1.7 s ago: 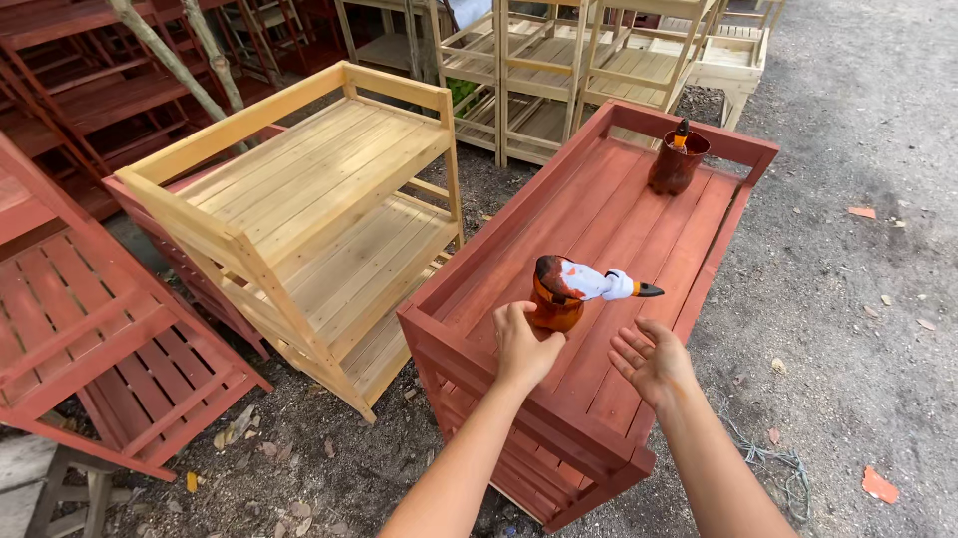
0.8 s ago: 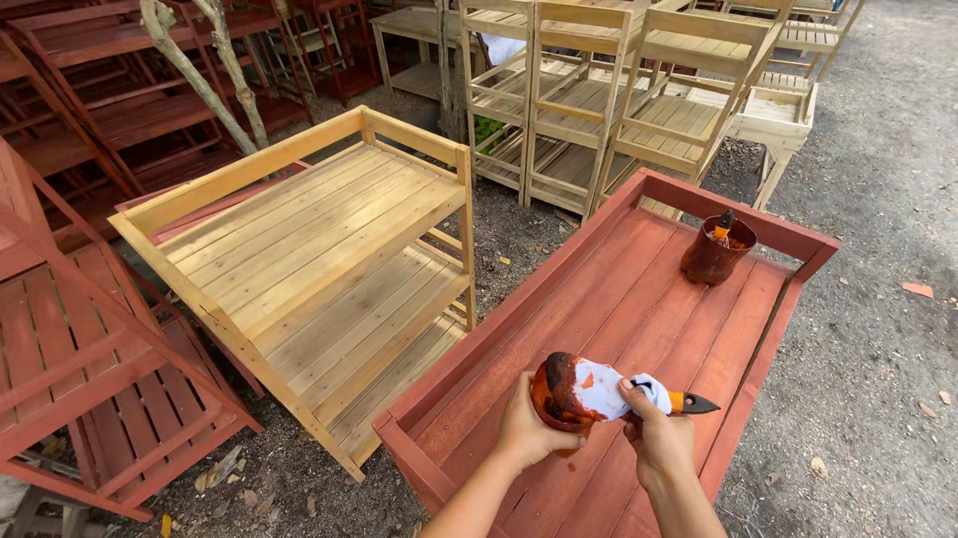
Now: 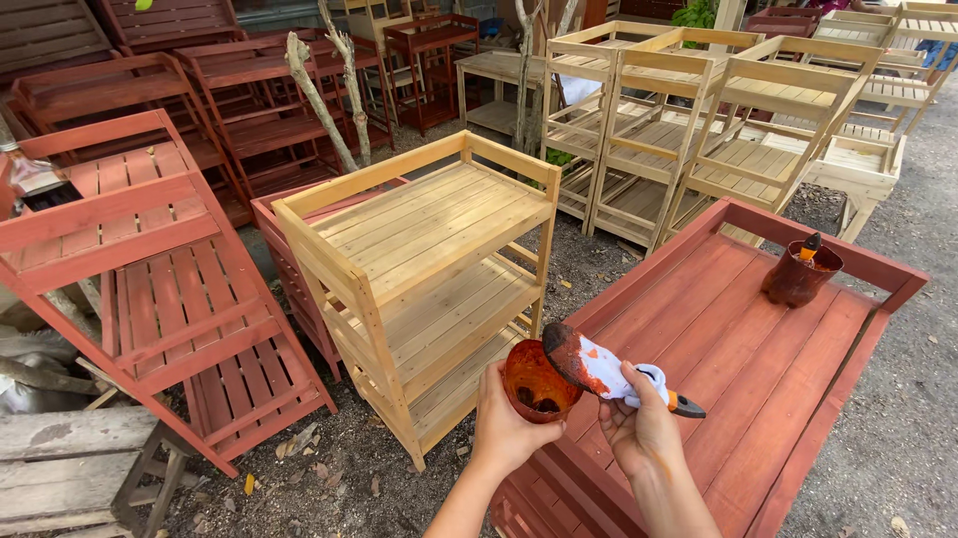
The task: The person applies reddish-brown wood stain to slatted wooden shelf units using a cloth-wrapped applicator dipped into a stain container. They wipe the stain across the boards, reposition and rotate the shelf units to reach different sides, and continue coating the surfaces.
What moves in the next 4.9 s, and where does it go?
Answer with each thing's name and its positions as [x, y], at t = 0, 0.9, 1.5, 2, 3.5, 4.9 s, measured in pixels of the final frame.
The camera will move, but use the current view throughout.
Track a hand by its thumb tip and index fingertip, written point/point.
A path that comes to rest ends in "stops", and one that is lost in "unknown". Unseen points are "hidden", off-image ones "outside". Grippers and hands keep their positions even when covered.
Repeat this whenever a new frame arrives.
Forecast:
cut plastic bottle stain cup: [539, 383] [481, 516] outside outside outside outside
brush wrapped in white cloth: [614, 375] [577, 466] outside outside outside outside
left hand: [562, 421]/[516, 362] outside/[444, 499] outside outside outside outside
right hand: [629, 367]/[628, 373] [590, 459]/[588, 460] outside outside outside outside

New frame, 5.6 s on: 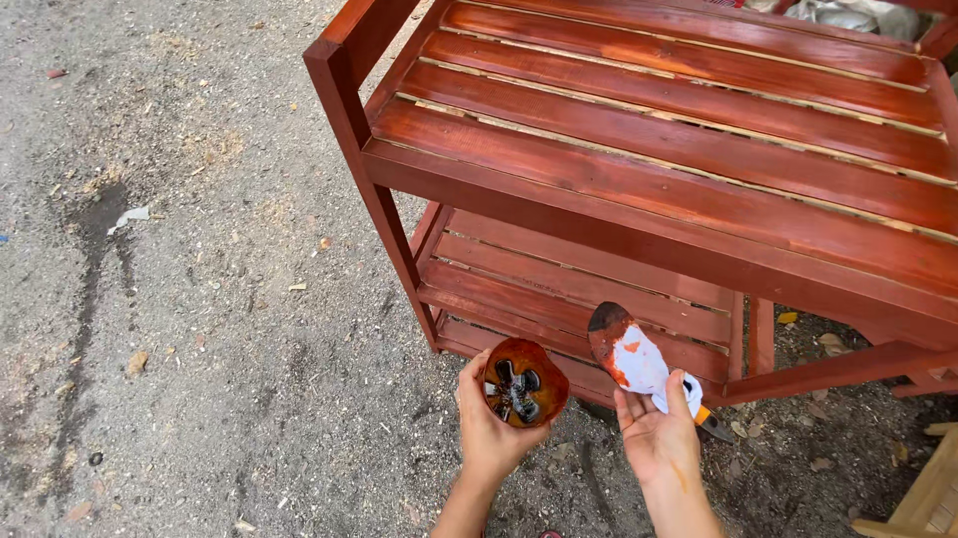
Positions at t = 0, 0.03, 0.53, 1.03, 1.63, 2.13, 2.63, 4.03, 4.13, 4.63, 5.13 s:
cut plastic bottle stain cup: [522, 384] [520, 385] [497, 368] [481, 332] [477, 338] [478, 331] [476, 335] [525, 328] [528, 330] [548, 296] [506, 330]
brush wrapped in white cloth: [650, 369] [644, 366] [613, 336] [534, 268] [604, 295] [603, 284] [478, 231] [583, 328] [590, 329] [649, 299] [734, 329]
left hand: [549, 419]/[488, 356] [546, 419]/[484, 358] [522, 393]/[461, 345] [501, 361]/[446, 313] [500, 364]/[440, 322] [504, 354]/[439, 319] [505, 356]/[435, 323] [521, 346]/[528, 308] [523, 351]/[528, 308] [562, 334]/[517, 278] [525, 360]/[471, 309]
right hand: [680, 375]/[657, 368] [674, 372]/[653, 366] [611, 338]/[623, 333] [533, 264]/[544, 264] [599, 292]/[619, 280] [596, 286]/[599, 273] [469, 234]/[478, 230] [562, 331]/[566, 317] [568, 328]/[579, 311] [656, 295]/[659, 292] [733, 327]/[753, 321]

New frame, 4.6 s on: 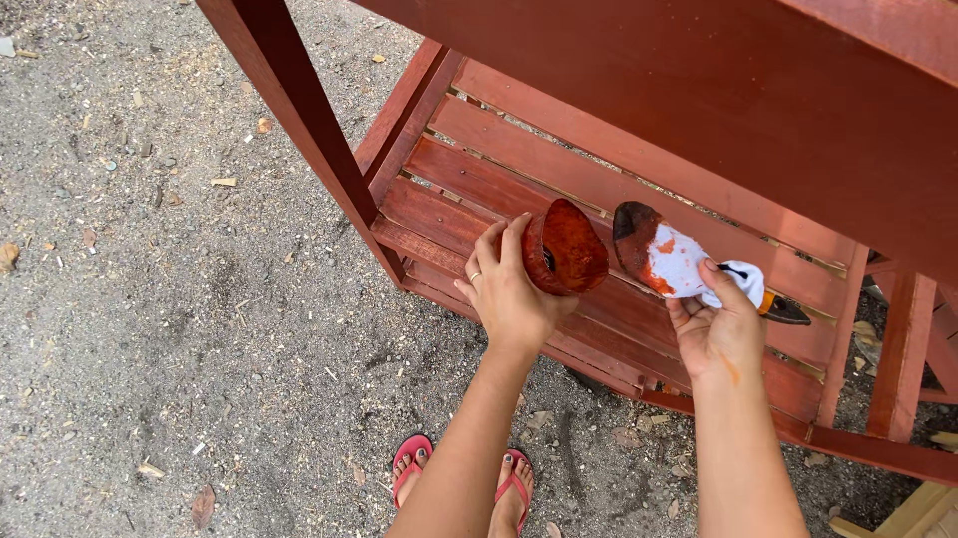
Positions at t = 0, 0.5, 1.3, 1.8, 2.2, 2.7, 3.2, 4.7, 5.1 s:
cut plastic bottle stain cup: [564, 250] [500, 292] [477, 295] [489, 291] [481, 298] [503, 292] [494, 294] [448, 299] [440, 299]
brush wrapped in white cloth: [695, 267] [782, 315] [731, 303] [674, 286] [577, 222] [615, 254] [598, 253] [505, 153] [572, 216]
left hand: [574, 303]/[524, 217] [520, 334]/[455, 257] [503, 340]/[430, 264] [515, 338]/[437, 263] [511, 343]/[430, 270] [536, 330]/[451, 264] [529, 335]/[441, 268] [484, 337]/[390, 276] [474, 340]/[385, 270]
right hand: [708, 265]/[709, 261] [784, 313]/[810, 309] [719, 303]/[736, 284] [672, 284]/[672, 263] [594, 239]/[581, 211] [635, 271]/[612, 240] [620, 264]/[596, 243] [496, 151]/[510, 136] [564, 216]/[583, 203]

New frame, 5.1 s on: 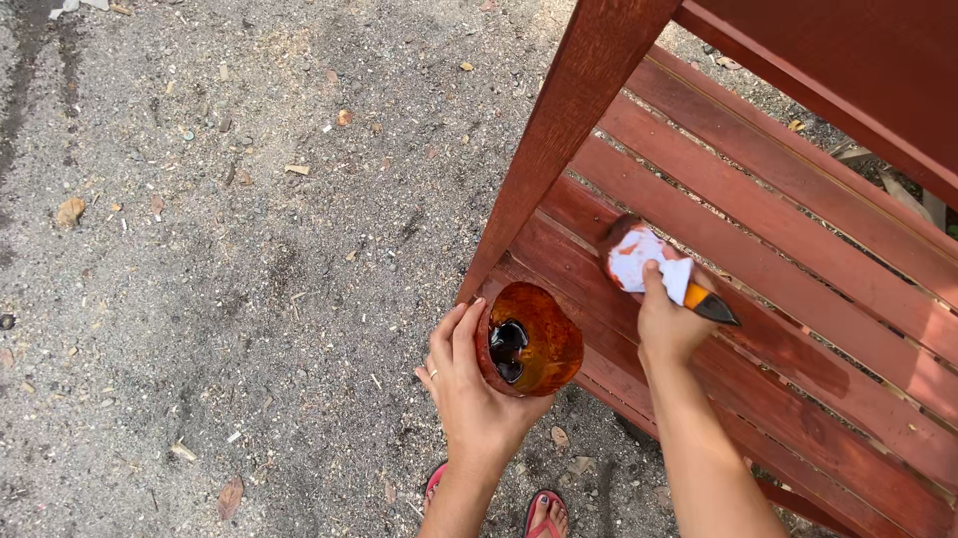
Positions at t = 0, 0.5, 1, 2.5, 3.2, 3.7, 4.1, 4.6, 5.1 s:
cut plastic bottle stain cup: [528, 341] [539, 331] [541, 333] [535, 364] [593, 389] [609, 391] [610, 387] [653, 413] [692, 428]
brush wrapped in white cloth: [659, 266] [661, 201] [644, 201] [759, 330] [693, 362] [825, 469] [704, 354] [884, 512] [787, 486]
left hand: [555, 388]/[478, 302] [567, 378]/[489, 288] [566, 385]/[491, 293] [556, 412]/[492, 316] [590, 440]/[570, 333] [609, 438]/[589, 331] [610, 435]/[593, 337] [648, 460]/[647, 352] [656, 442]/[719, 397]
right hand: [652, 265]/[672, 254] [648, 199]/[653, 183] [636, 206]/[633, 191] [754, 326]/[792, 321] [690, 387]/[706, 351] [808, 471]/[818, 440] [699, 355]/[699, 342] [860, 507]/[892, 490] [751, 478]/[787, 459]

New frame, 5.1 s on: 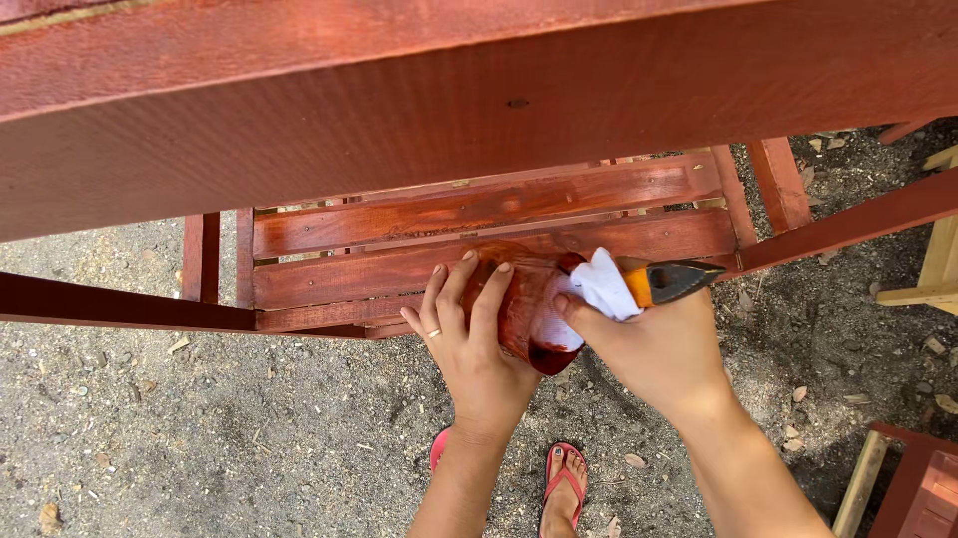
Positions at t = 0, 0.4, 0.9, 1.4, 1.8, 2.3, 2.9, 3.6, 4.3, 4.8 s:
cut plastic bottle stain cup: [524, 303] [526, 272] [505, 240] [443, 267] [466, 279] [485, 282] [500, 283] [507, 293] [408, 313] [406, 341]
brush wrapped in white cloth: [602, 290] [623, 278] [661, 200] [528, 225] [666, 205] [647, 210] [640, 237] [652, 224] [538, 224] [554, 195]
left hand: [523, 331]/[507, 270] [564, 307]/[490, 238] [534, 286]/[461, 216] [478, 302]/[396, 240] [501, 313]/[426, 248] [522, 317]/[443, 253] [539, 320]/[459, 255] [544, 329]/[458, 266] [466, 329]/[369, 299] [451, 364]/[353, 321]
right hand: [576, 306]/[587, 271] [614, 278]/[631, 246] [658, 193]/[681, 185] [537, 235]/[532, 207] [674, 202]/[677, 196] [659, 207]/[665, 198] [646, 249]/[645, 219] [651, 247]/[650, 233] [548, 239]/[545, 214] [574, 212]/[552, 181]

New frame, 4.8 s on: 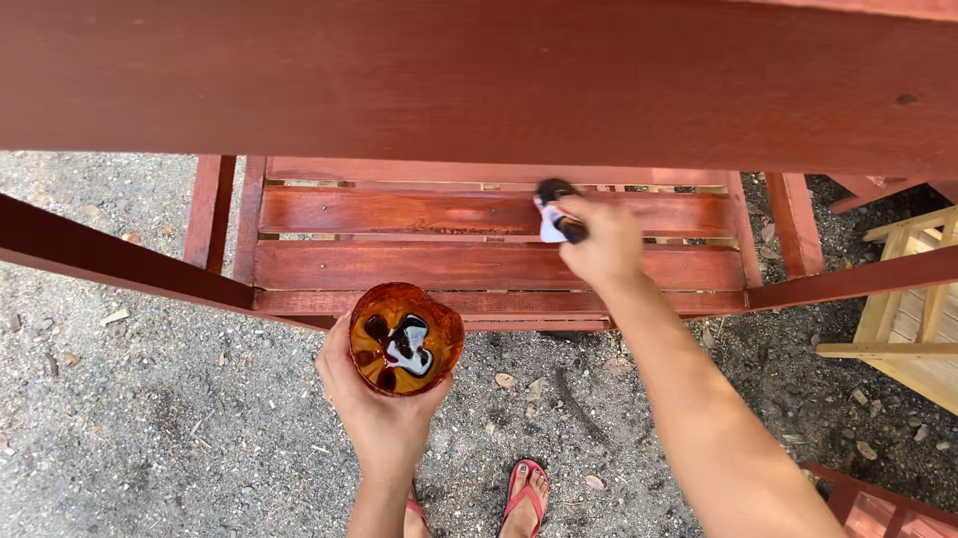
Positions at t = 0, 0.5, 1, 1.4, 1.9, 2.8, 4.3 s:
cut plastic bottle stain cup: [404, 341] [424, 328] [441, 327] [455, 317] [368, 361] [422, 336] [363, 357]
brush wrapped in white cloth: [557, 214] [700, 182] [549, 174] [725, 193] [498, 211] [617, 200] [434, 183]
left hand: [446, 370]/[352, 313] [462, 361]/[364, 306] [479, 362]/[381, 305] [493, 354]/[394, 294] [417, 389]/[312, 342] [461, 368]/[363, 317] [410, 387]/[295, 335]
right hand: [574, 234]/[557, 200] [698, 188]/[724, 167] [552, 185]/[543, 171] [720, 207]/[737, 175] [496, 208]/[503, 212] [616, 202]/[640, 189] [430, 182]/[444, 173]

